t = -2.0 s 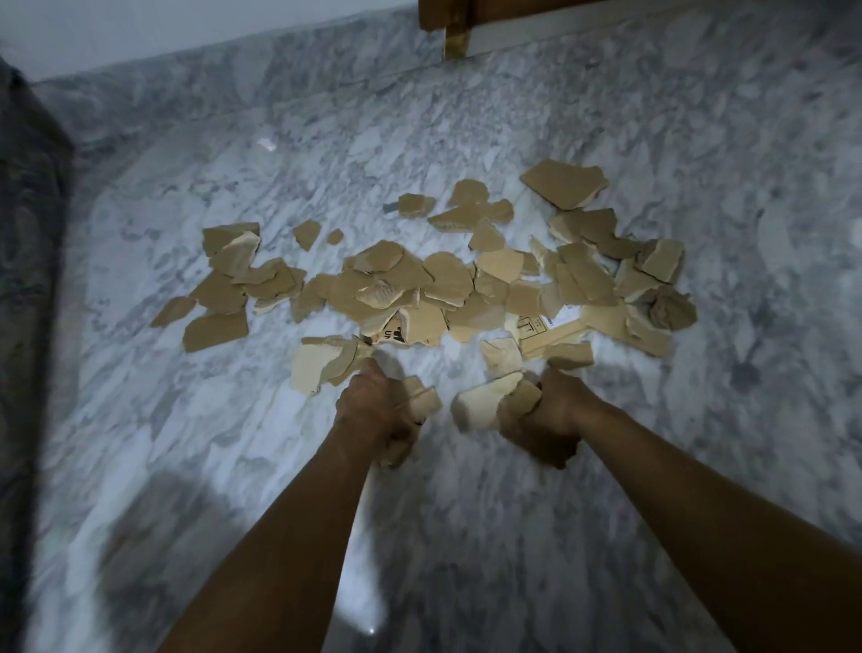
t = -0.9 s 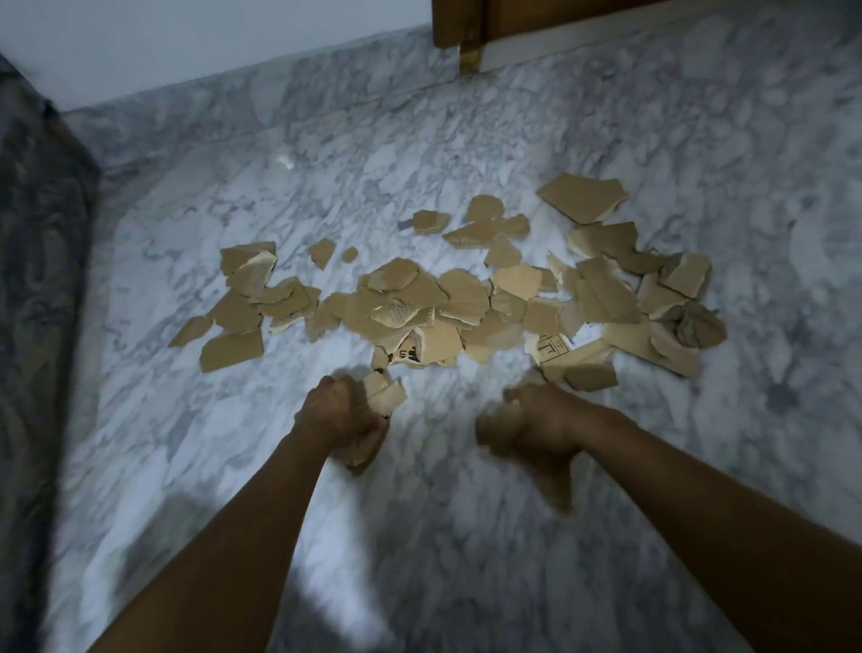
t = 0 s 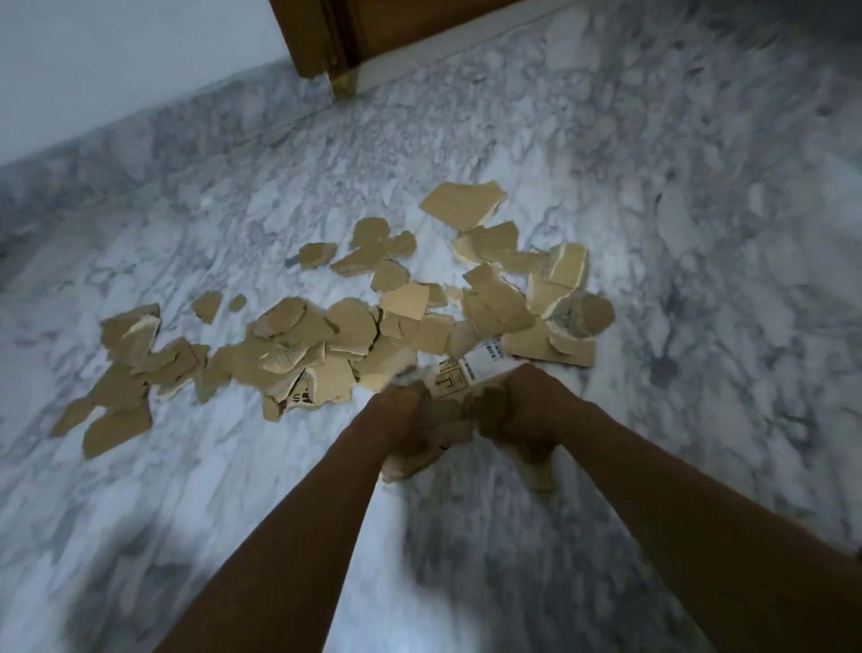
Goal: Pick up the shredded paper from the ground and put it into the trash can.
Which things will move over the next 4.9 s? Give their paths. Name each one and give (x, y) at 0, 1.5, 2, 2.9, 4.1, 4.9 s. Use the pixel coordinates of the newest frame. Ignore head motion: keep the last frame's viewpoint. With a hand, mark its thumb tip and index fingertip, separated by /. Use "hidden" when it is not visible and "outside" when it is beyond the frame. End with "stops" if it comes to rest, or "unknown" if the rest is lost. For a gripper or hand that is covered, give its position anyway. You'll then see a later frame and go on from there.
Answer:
bunch of torn cardboard pieces: (431, 434) (485, 416) (513, 407) (483, 422) (542, 335) (554, 353)
bunch of torn cardboard pieces: (501, 417) (498, 284) (605, 381) (553, 388) (658, 332) (619, 329)
left hand: (425, 436)/(423, 401) (479, 422)/(468, 380) (510, 411)/(494, 379) (480, 414)/(467, 389) (563, 336)/(524, 333) (551, 361)/(556, 327)
right hand: (486, 417)/(496, 413) (487, 289)/(514, 239) (596, 398)/(616, 368) (562, 405)/(559, 380) (663, 339)/(691, 333) (603, 330)/(628, 326)

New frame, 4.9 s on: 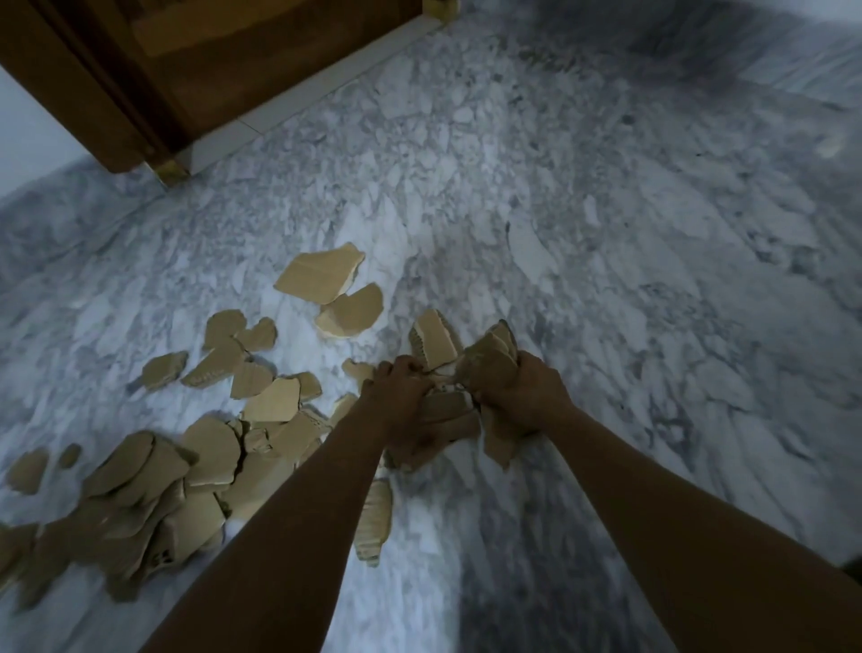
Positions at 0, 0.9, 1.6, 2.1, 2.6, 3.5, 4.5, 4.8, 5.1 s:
bunch of torn cardboard pieces: (438, 417) (345, 406) (365, 320) (334, 301) (327, 287) (287, 272) (343, 314) (355, 327) (333, 324)
bunch of torn cardboard pieces: (492, 377) (429, 344) (427, 299) (423, 299) (424, 295) (382, 292) (443, 275) (449, 320) (428, 322)
left hand: (434, 429)/(435, 388) (348, 414)/(325, 408) (373, 338)/(356, 304) (333, 307)/(327, 277) (331, 304)/(325, 267) (301, 275)/(267, 239) (348, 323)/(343, 278) (358, 334)/(346, 293) (342, 323)/(318, 310)
right hand: (475, 384)/(502, 369) (410, 344)/(447, 320) (425, 322)/(446, 298) (427, 316)/(445, 298) (426, 314)/(445, 298) (359, 298)/(396, 289) (426, 282)/(458, 256) (458, 331)/(469, 311) (415, 349)/(438, 317)

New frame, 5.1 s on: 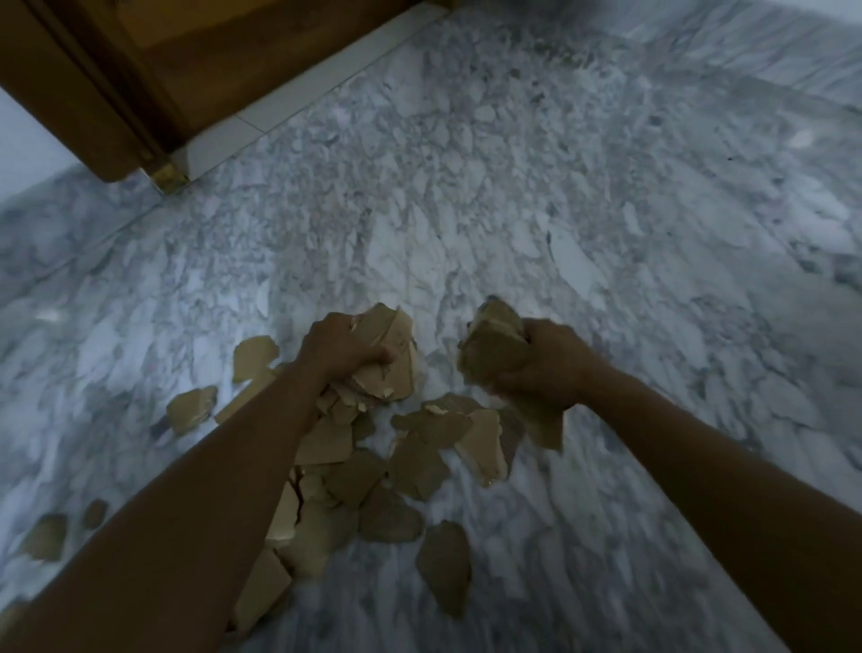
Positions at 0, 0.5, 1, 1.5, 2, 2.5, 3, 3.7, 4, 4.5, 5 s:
bunch of torn cardboard pieces: (382, 353) (343, 374) (343, 375) (425, 446) (403, 449) (368, 400) (528, 332) outside hidden hidden hidden
bunch of torn cardboard pieces: (498, 353) (416, 422) (406, 428) (514, 406) (484, 425) (491, 429) (609, 354) hidden hidden hidden hidden
left hand: (397, 353)/(362, 336) (356, 372)/(331, 364) (357, 376)/(329, 374) (439, 466)/(408, 445) (429, 463)/(402, 432) (390, 384)/(359, 371) (568, 303)/(553, 304) unknown
right hand: (489, 384)/(505, 346) (426, 439)/(430, 404) (419, 442)/(420, 402) (493, 426)/(527, 391) (463, 434)/(497, 407) (475, 445)/(503, 425) (611, 302)/(627, 303) unknown

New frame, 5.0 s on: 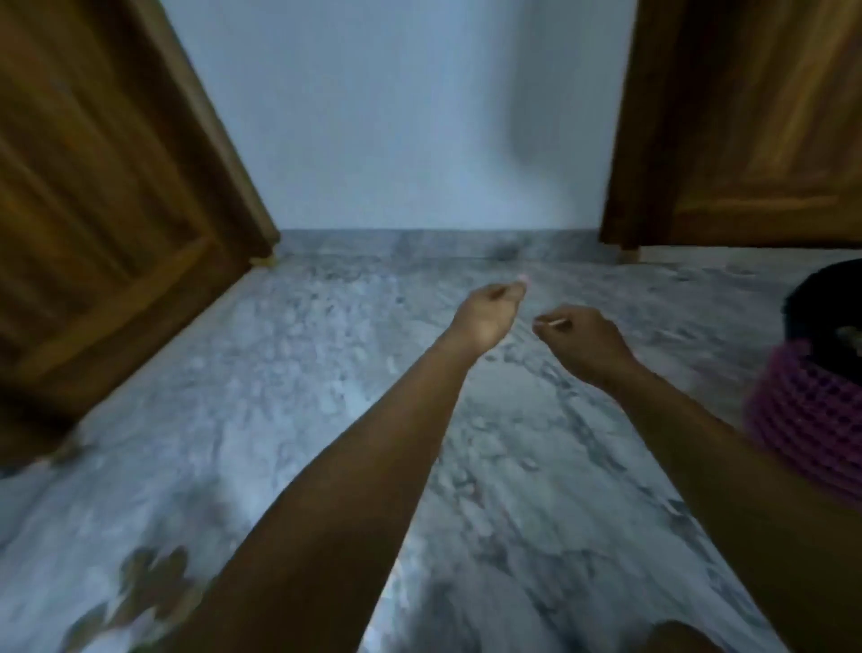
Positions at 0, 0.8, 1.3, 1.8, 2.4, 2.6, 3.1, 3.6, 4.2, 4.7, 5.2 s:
left hand: (527, 279)/(522, 298) outside outside outside outside outside outside outside outside outside outside
right hand: (534, 323)/(535, 330) outside outside outside outside outside outside outside outside outside outside

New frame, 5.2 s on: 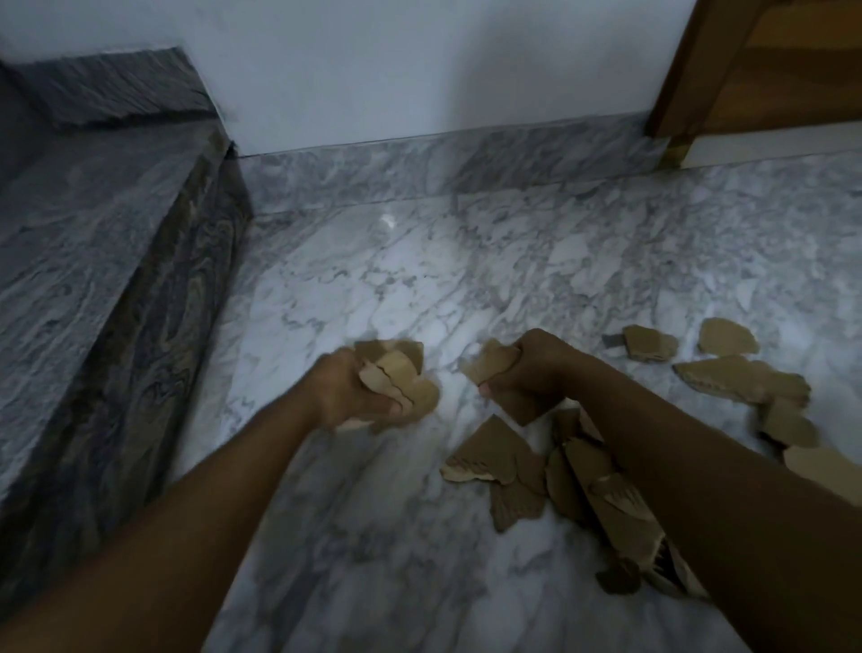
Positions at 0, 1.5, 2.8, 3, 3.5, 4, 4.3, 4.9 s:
handful of brown cardboard scraps: (396, 385) (495, 438) (565, 396) (553, 385) (514, 441) (516, 443) (514, 450) (626, 327)
handful of brown cardboard scraps: (505, 377) (488, 355) (612, 331) (629, 332) (618, 414) (693, 356) (703, 368) (793, 332)
left hand: (399, 415)/(394, 382) (496, 468)/(478, 415) (566, 413)/(563, 383) (564, 405)/(559, 377) (518, 459)/(515, 426) (517, 481)/(509, 450) (514, 475)/(514, 436) (651, 343)/(635, 312)
right hand: (475, 389)/(507, 363) (480, 381)/(495, 325) (616, 353)/(616, 323) (625, 351)/(632, 330) (610, 433)/(618, 399) (688, 377)/(711, 359) (691, 403)/(703, 358) (771, 348)/(798, 341)

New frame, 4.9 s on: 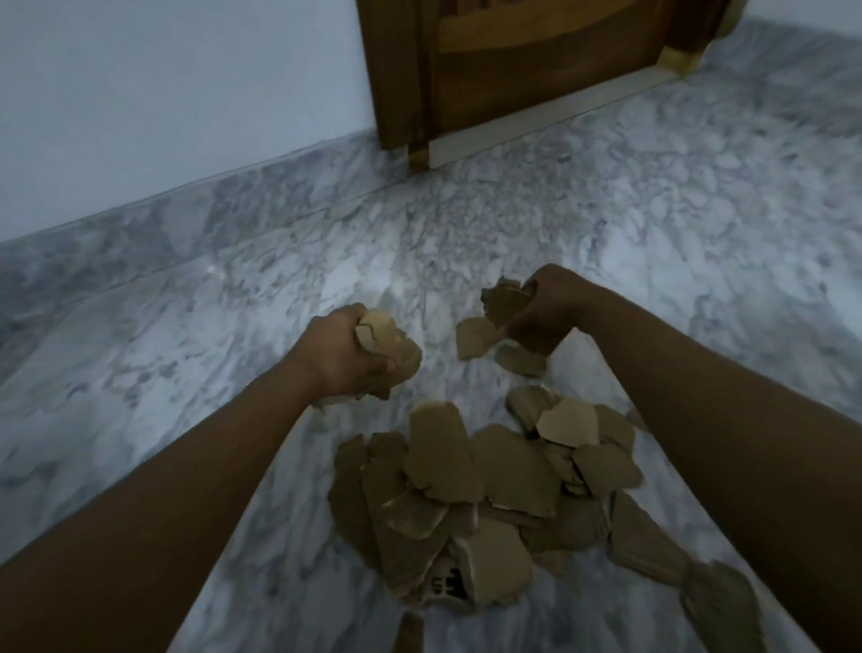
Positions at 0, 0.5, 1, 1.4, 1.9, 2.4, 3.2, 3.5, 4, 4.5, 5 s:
handful of brown cardboard scraps: (385, 350) (483, 337) (482, 337) (440, 334) (468, 352) (316, 423) (441, 479) (392, 418) (577, 414) stops
handful of brown cardboard scraps: (512, 310) (524, 345) (535, 331) (566, 351) (517, 385) (421, 427) (496, 453) (508, 428) (659, 427) (776, 402) (660, 433)
left hand: (396, 365)/(377, 338) (483, 351)/(482, 325) (485, 355)/(469, 340) (442, 354)/(426, 340) (479, 377)/(461, 336) (323, 444)/(308, 422) (442, 508)/(426, 456) (406, 447)/(399, 424) (584, 440)/(556, 420) (568, 439)/(559, 407) (572, 447)/(563, 409)
right hand: (498, 331)/(522, 314) (513, 370)/(527, 345) (527, 356)/(543, 341) (554, 368)/(580, 372) (505, 413)/(519, 393) (402, 445)/(436, 392) (500, 490)/(504, 430) (508, 461)/(517, 408) (649, 456)/(676, 438) (745, 437)/(768, 422) (673, 451)/(673, 422)

